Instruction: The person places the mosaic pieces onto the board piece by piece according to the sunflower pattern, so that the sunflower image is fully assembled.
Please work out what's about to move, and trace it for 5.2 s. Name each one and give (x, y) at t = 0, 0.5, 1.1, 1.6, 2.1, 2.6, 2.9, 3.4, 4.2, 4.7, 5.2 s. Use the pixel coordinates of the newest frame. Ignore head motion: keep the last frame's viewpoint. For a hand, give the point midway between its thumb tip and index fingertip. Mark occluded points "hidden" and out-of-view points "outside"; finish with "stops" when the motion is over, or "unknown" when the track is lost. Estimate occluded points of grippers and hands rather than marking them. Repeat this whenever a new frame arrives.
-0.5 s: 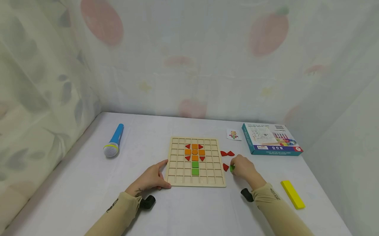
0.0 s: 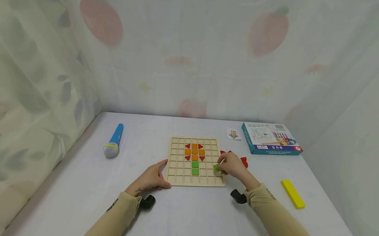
green square tile: (217, 169) (197, 179) stops
red quarter-circle tile: (223, 152) (223, 152) (223, 152) (223, 153) (223, 153) (203, 157) (203, 165) stops
right hand: (213, 168) (192, 179) (193, 178) (220, 152) (220, 155) (201, 158) (198, 165) (196, 167) (218, 152) (227, 155) (220, 152)

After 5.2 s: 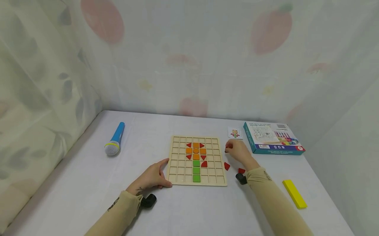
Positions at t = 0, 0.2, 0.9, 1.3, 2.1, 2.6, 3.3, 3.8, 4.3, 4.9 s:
red quarter-circle tile: (227, 151) (219, 156) (211, 165) stops
red quarter-circle tile: (227, 166) (227, 166) (227, 166) (227, 166) (226, 165) (227, 163) (205, 171) stops
right hand: (222, 151) (214, 155) (204, 163) (203, 164) (223, 167) (224, 165) (200, 170) stops

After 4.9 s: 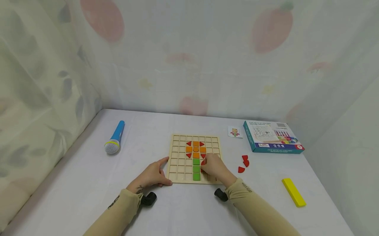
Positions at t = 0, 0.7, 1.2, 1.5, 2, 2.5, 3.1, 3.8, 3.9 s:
red quarter-circle tile: (245, 157) (245, 157) (245, 158) (244, 158) (240, 153) (192, 154) (188, 162) stops
right hand: (198, 168) (198, 168) (232, 150) (241, 159) (234, 154) (188, 154) (183, 162) (201, 151) (210, 150)

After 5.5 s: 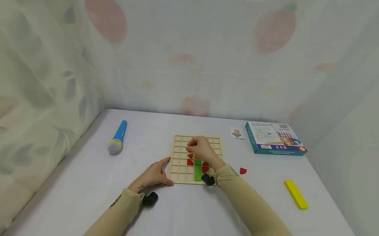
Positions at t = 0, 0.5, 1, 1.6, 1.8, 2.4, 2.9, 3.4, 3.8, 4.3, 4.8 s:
red quarter-circle tile: (188, 149) (182, 156) (183, 162) stops
red quarter-circle tile: (243, 171) (243, 171) (243, 171) (243, 171) (242, 171) (242, 171) (222, 158) (189, 169) stops
right hand: (183, 149) (176, 155) (178, 163) (191, 158) (212, 157) (238, 173) (217, 161) (186, 169) stops

